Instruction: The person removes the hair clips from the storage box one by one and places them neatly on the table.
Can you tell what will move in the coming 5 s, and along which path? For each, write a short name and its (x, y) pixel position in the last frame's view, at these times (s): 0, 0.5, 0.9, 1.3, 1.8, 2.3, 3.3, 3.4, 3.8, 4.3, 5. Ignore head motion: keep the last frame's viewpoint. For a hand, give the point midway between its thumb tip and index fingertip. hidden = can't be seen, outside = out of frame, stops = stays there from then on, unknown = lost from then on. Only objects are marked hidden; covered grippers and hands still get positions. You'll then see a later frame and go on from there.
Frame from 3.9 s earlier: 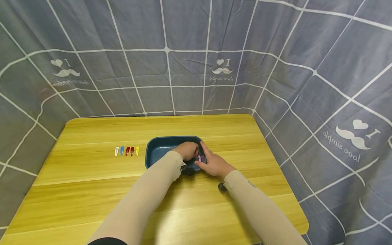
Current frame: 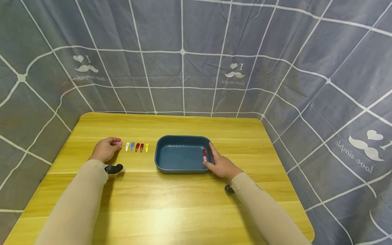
left hand: (118, 144) (120, 143) (120, 144) (120, 145) (121, 144) (120, 145) (136, 129) (141, 129) (163, 132) (186, 138) (200, 145)

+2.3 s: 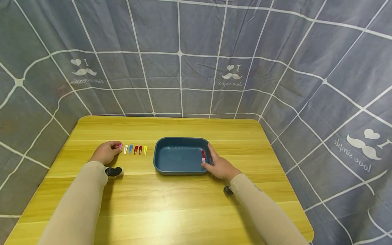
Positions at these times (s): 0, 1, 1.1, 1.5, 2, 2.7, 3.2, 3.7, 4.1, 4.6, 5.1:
left hand: (119, 147) (134, 131) (139, 131) (161, 134) (184, 140) (198, 146) (203, 153) (202, 153) (201, 156) (200, 157) (198, 158)

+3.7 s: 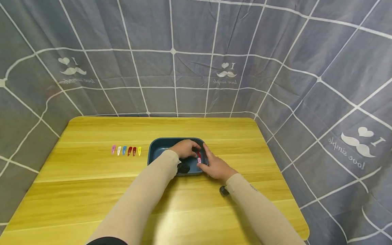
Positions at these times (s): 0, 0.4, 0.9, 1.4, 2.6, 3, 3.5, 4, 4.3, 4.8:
red hair clip: (199, 155) (199, 155) (199, 156) (197, 157) (195, 149) (190, 144) (182, 141) (167, 138) (157, 135) (136, 135)
left hand: (197, 153) (196, 156) (195, 157) (194, 158) (192, 150) (191, 145) (182, 139) (168, 138) (157, 135) (136, 134)

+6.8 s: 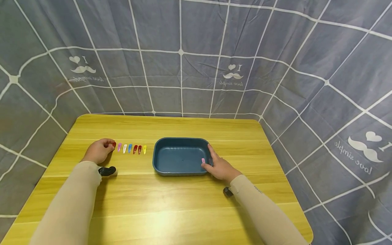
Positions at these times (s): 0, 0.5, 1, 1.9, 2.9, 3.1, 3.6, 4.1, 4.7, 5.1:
left hand: (111, 145) (112, 145) (112, 145) (109, 142) (171, 135) (179, 138) (191, 145) (199, 149) (204, 154) (204, 155)

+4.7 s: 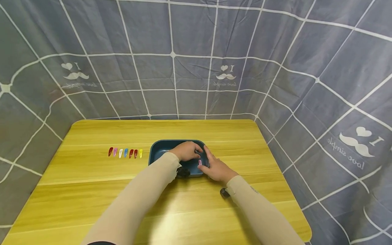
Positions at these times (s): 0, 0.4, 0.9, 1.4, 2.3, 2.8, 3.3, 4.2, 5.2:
pale pink hair clip: (200, 163) (200, 163) (200, 163) (199, 164) (198, 164) (200, 162) (201, 158) (185, 145) (143, 138)
left hand: (200, 155) (200, 157) (199, 162) (198, 164) (196, 164) (198, 162) (197, 157) (184, 145) (143, 136)

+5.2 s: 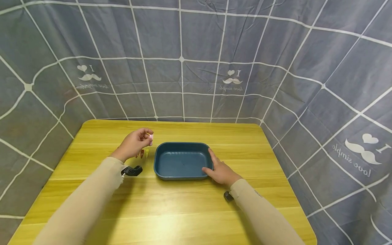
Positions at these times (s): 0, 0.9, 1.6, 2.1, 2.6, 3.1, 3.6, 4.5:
pale pink hair clip: (151, 138) (112, 144) (112, 149) stops
left hand: (150, 137) (110, 143) (110, 148) stops

